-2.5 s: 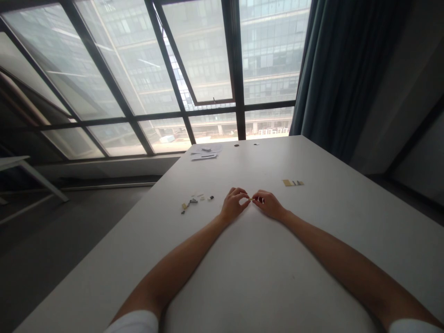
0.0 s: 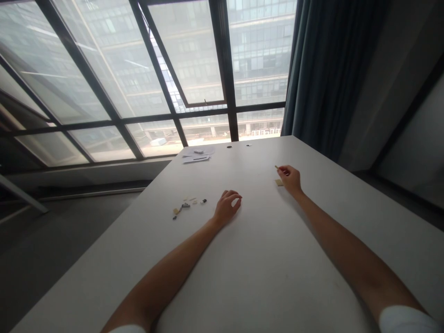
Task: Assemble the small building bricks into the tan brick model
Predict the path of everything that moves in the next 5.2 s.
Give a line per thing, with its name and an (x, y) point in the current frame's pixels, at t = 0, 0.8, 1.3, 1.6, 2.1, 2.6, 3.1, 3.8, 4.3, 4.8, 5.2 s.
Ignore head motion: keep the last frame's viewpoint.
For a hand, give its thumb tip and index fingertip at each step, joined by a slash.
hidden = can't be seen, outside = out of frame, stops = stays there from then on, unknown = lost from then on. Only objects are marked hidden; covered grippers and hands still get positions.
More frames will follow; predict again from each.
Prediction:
small thin tan brick: (277, 167) (300, 171) (298, 175) (297, 177) (296, 178) stops
right hand: (278, 169)/(278, 170) (301, 174)/(302, 174) (299, 178)/(300, 178) (298, 179)/(299, 179) stops

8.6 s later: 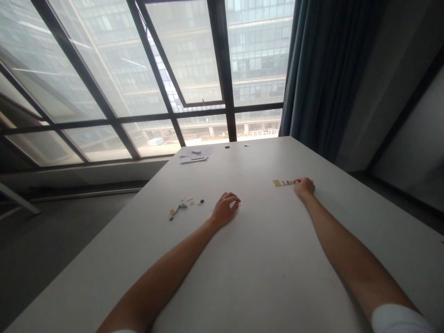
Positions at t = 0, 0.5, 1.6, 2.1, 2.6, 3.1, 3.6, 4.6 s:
left hand: (237, 202)/(241, 203) (238, 202)/(241, 203) (238, 203)/(242, 202) (239, 206)/(243, 205) (239, 206)/(243, 205) (239, 206)/(243, 205) (239, 207)/(243, 205) (190, 195)/(189, 189)
right hand: (296, 182)/(295, 182) (296, 181)/(294, 182) (275, 170)/(270, 166) (247, 203)/(245, 204) stops

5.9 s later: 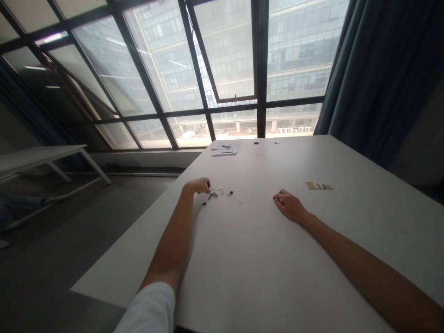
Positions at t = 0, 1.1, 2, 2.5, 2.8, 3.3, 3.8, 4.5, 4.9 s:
tan rectangular plate brick: (207, 190) (269, 198) stops
left hand: (210, 195)/(209, 189) (267, 204)/(270, 181) (266, 200)/(267, 195) (266, 202)/(266, 196) (266, 202)/(267, 196) (267, 202)/(267, 196) (268, 199)/(268, 194) stops

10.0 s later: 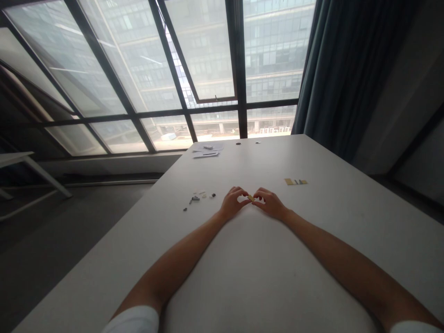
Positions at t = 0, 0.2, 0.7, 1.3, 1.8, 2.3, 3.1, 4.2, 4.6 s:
tan rectangular plate brick: (251, 198) (252, 198) (251, 197) (274, 185) (289, 187) stops
left hand: (251, 200)/(248, 197) (251, 200)/(248, 197) (249, 196)/(247, 196) (246, 193)/(247, 196) (246, 193)/(247, 197) (246, 194)/(247, 197) (246, 194)/(247, 198) (251, 202)/(253, 203) (250, 203)/(253, 202)
right hand: (253, 201)/(254, 200) (253, 201)/(254, 200) (254, 200)/(255, 199) (275, 186)/(277, 186) (293, 188)/(294, 187) (291, 190)/(294, 188) (291, 190)/(294, 188) (263, 191)/(259, 187) (258, 201)/(256, 201)

